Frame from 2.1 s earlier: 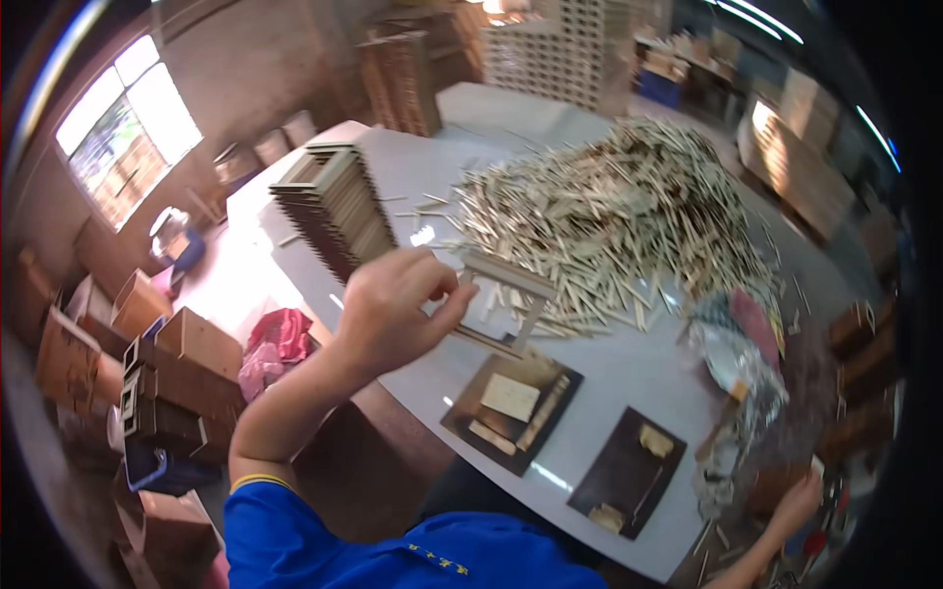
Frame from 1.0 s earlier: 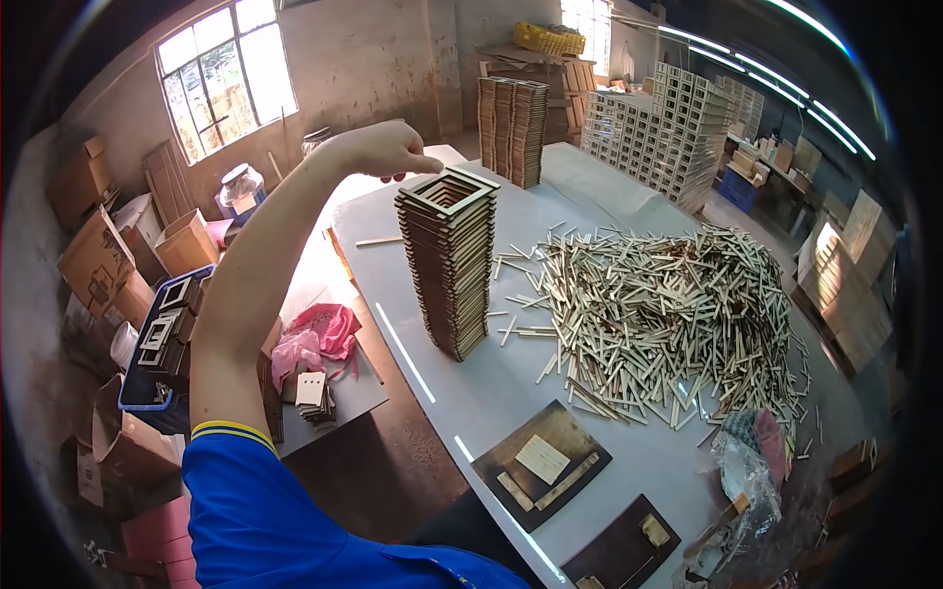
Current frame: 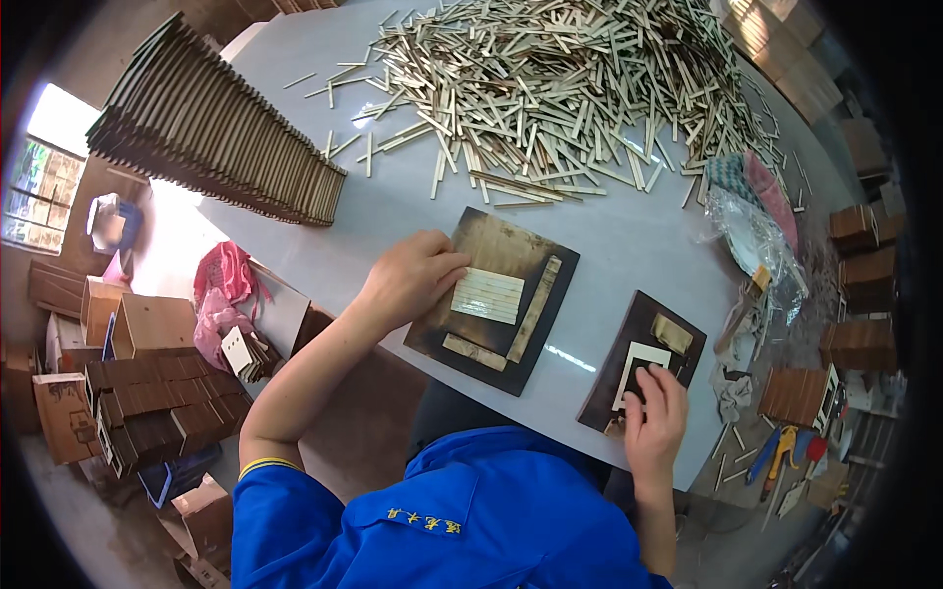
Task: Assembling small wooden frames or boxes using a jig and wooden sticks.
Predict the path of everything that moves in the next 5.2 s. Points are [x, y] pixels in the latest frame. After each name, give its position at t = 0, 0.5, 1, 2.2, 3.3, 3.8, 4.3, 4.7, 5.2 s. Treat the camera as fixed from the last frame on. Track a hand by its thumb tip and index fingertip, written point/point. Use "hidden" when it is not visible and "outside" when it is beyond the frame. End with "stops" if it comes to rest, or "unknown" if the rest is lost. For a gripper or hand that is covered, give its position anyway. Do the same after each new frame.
thin flat wooden stick: [494, 275] [483, 274] [476, 252] [652, 358] [654, 348] [660, 350] [657, 349] [663, 348] [656, 361]
left hand: [454, 273]/[462, 258] [449, 280]/[452, 274] [446, 269]/[454, 254] [619, 360]/[629, 351] [605, 362]/[620, 334] [616, 378]/[635, 349] [629, 394]/[644, 341] [621, 392]/[638, 345] [573, 398]/[597, 375]
right hand: [632, 398]/[639, 377] [639, 415]/[651, 397] [630, 410]/[643, 403] [626, 406]/[671, 365] [623, 409]/[659, 359] [624, 407]/[662, 359] [622, 409]/[662, 357] [617, 413]/[656, 369] [612, 427]/[631, 411]

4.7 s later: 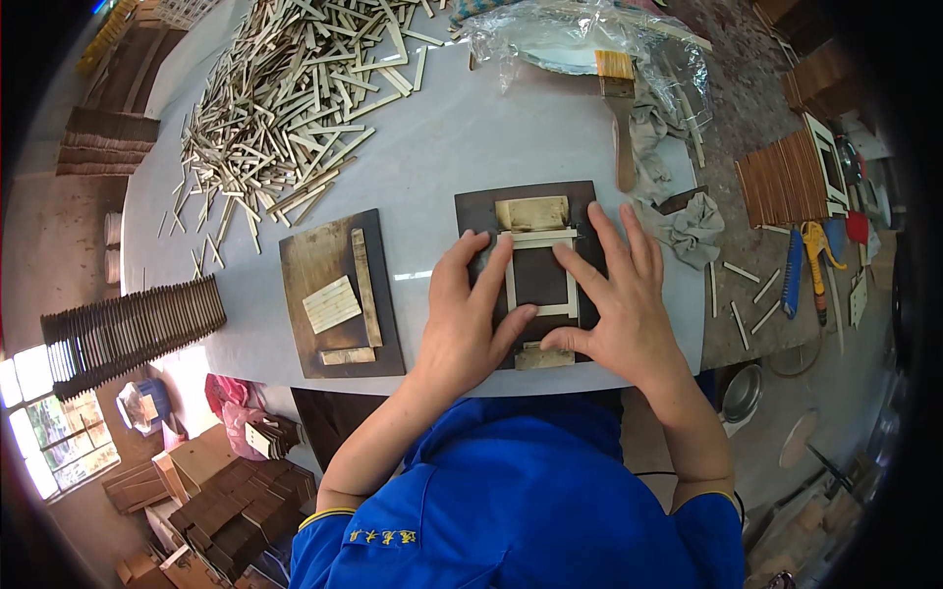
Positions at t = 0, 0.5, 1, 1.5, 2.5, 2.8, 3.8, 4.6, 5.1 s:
small rectangular wooden frame: [541, 277] [539, 298] stops
thin flat wooden stick: [539, 234] [536, 256] stops
thin flat wooden stick: hidden hidden [354, 314] [359, 315] [519, 339] [539, 335] stops
left hand: [529, 308]/[511, 249] [475, 344]/[476, 311] [328, 338]/[317, 327] [334, 324]/[330, 314] [487, 371]/[493, 361] [503, 356]/[510, 346] [502, 344]/[508, 331] [518, 371]/[518, 336] [518, 366]/[517, 319]
right hand: [548, 328]/[558, 259] [547, 349]/[557, 321] [408, 373]/[394, 340] [393, 382]/[369, 343] [496, 352]/[504, 284] [562, 331]/[568, 280] [542, 365]/[542, 328] [546, 369]/[559, 328] [550, 363]/[563, 320]

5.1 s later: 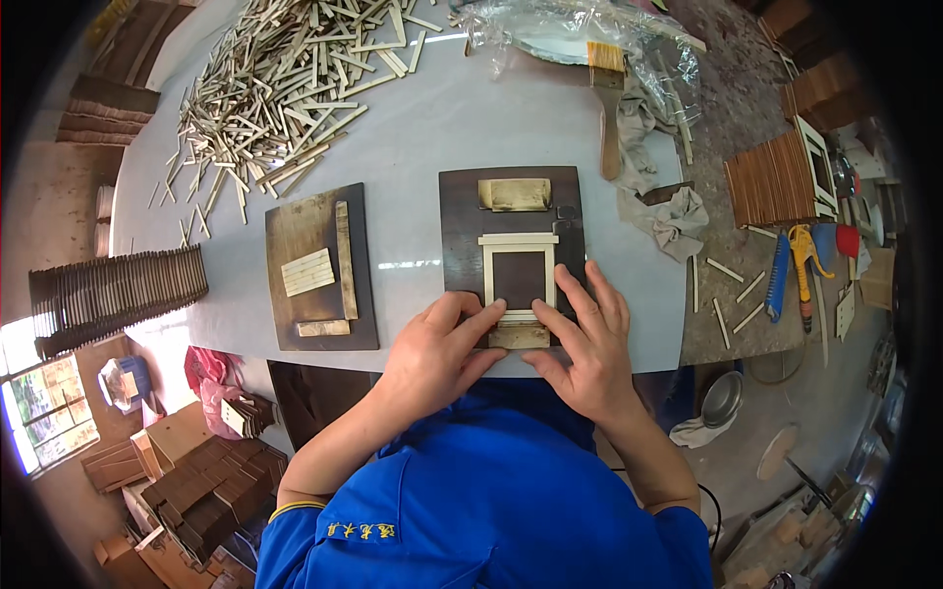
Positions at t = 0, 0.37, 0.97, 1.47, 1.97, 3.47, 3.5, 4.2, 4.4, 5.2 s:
small rectangular wooden frame: [519, 278] [519, 281] [519, 278] [520, 270] [502, 257] [518, 262] stops
thin flat wooden stick: [519, 239] [518, 240] [519, 238] [517, 231] [497, 223] [516, 220] stops
thin flat wooden stick: [519, 315] [519, 316] [520, 314] [523, 307] [501, 294] [516, 301] stops
left hand: [494, 349]/[494, 300] [493, 267]/[497, 217] [484, 253]/[467, 235] [487, 269]/[469, 280] [461, 250]/[447, 269] [506, 328]/[487, 268] [508, 332]/[490, 269] [509, 342]/[494, 271] [509, 341]/[495, 272] [489, 257]/[470, 260]
right hand: [526, 348]/[541, 304] [555, 283]/[549, 248] [545, 262]/[531, 238] [544, 271]/[550, 220] [683, 213]/[697, 178] [545, 303]/[544, 268] [546, 303]/[545, 268] [537, 266]/[540, 246] [527, 242]/[536, 234] [522, 227]/[542, 234]

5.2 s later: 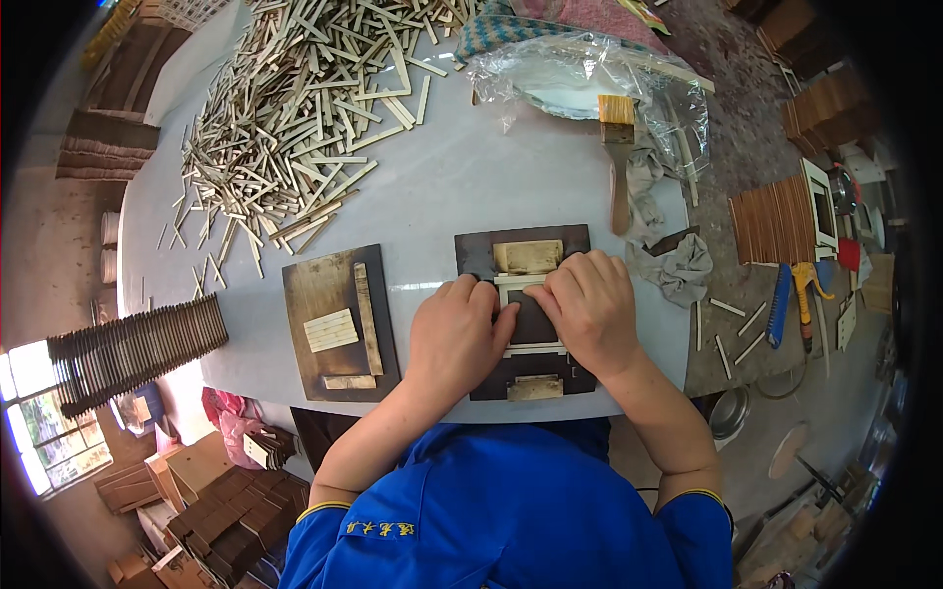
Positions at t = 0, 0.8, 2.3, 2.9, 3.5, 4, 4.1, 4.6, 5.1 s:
small rectangular wooden frame: [530, 315] [491, 328] [51, 379] stops
small rectangular wooden frame: [821, 209] [821, 209] [736, 122] [704, 126] [679, 181] [667, 179] [667, 162] [579, 263] [524, 326]
thin flat wooden stick: [528, 280] [487, 296] [44, 335] hidden hidden hidden hidden hidden hidden
thin flat wooden stick: [535, 350] [492, 368] [71, 375] hidden hidden hidden hidden hidden hidden
left hand: [504, 310]/[486, 314] [447, 318]/[438, 333] [50, 368]/[59, 385] [51, 337]/[47, 331] [62, 315]/[59, 306] [60, 325]/[61, 313] [64, 324]/[64, 311] [175, 344]/[151, 324] [322, 319]/[319, 311]
right hand: [535, 281]/[555, 290] [762, 230]/[779, 218] [732, 156]/[727, 139] [698, 165]/[698, 150] [673, 235]/[665, 211] [663, 234]/[658, 208] [669, 214]/[664, 193] [598, 303]/[586, 289] [533, 360]/[521, 348]

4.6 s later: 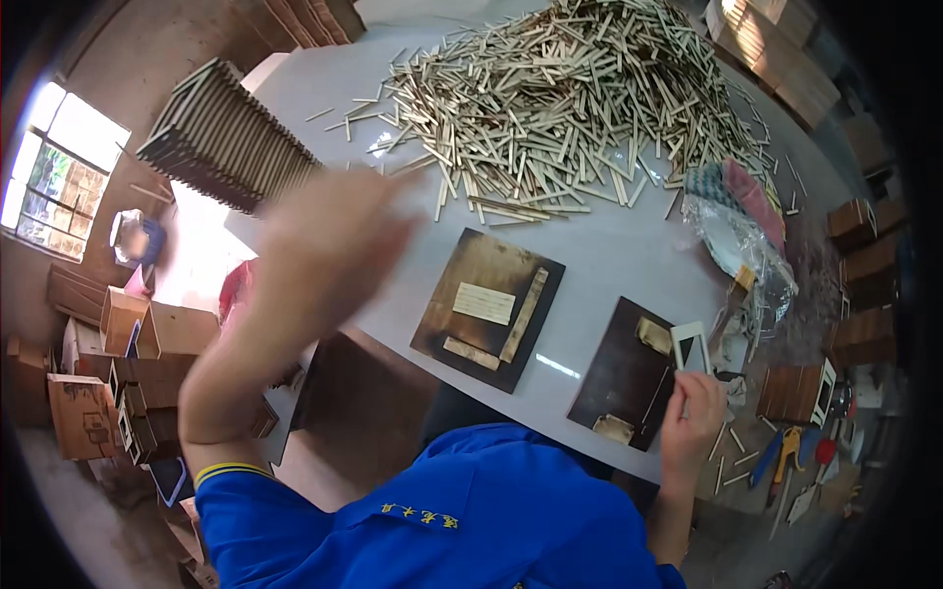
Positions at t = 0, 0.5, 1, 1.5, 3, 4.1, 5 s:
small rectangular wooden frame: [691, 355] [628, 381] [624, 381] [634, 379] stops
thin flat wooden stick: [486, 290] [486, 290] [498, 286] [532, 271] [640, 375] [653, 351] [656, 350]
left hand: [397, 207]/[400, 170] [460, 289]/[462, 282] [456, 300]/[463, 289] [479, 282]/[488, 269] [598, 387]/[610, 373] [605, 350]/[616, 340] [613, 379]/[627, 348]
right hand: [678, 390]/[682, 375] [609, 413]/[611, 398] [636, 409]/[642, 394] [623, 415]/[639, 403] [616, 413]/[637, 395] [613, 415]/[643, 361] [614, 411]/[650, 363]

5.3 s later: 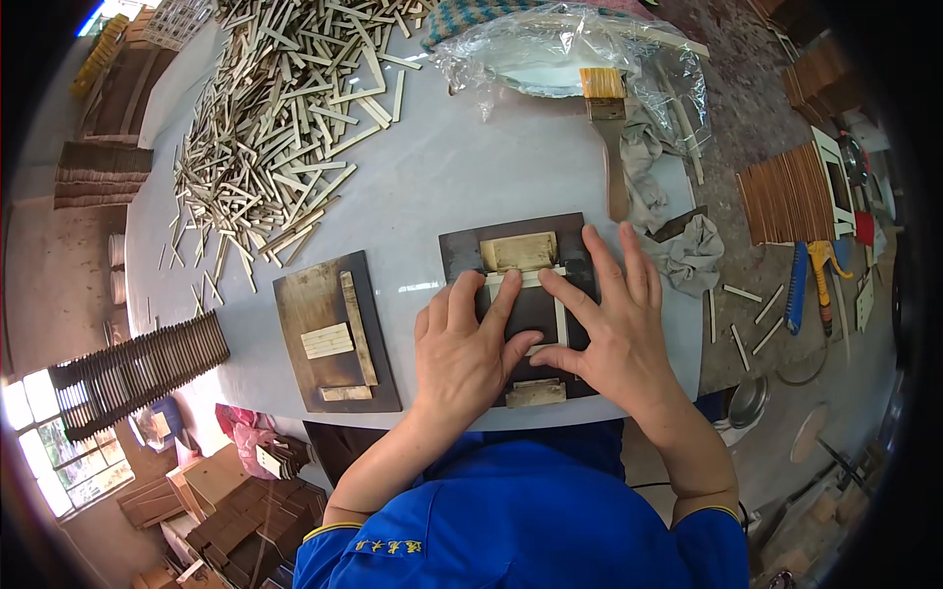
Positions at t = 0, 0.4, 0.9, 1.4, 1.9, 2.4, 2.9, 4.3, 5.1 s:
small rectangular wooden frame: [529, 314] [530, 313] [535, 333] [540, 329] [531, 337] stops
thin flat wooden stick: [525, 275] [525, 269] [529, 293] [533, 290] [526, 299] stops
thin flat wooden stick: hidden hidden hidden [324, 356] [324, 356] [328, 357] [329, 379] [526, 374] [505, 361]
left hand: [524, 329]/[511, 278] [517, 339]/[506, 290] [514, 379]/[513, 344] [475, 386]/[472, 351] [324, 357]/[313, 348] [329, 353]/[328, 351] [347, 390]/[348, 366] [494, 378]/[500, 366] [481, 373]/[488, 362]
right hand: [541, 354]/[545, 274] [541, 358]/[547, 286] [551, 374]/[561, 351] [558, 374]/[561, 349] [410, 403]/[386, 366] [397, 408]/[368, 368] [401, 410]/[376, 371] [559, 389]/[562, 359] [546, 393]/[553, 358]

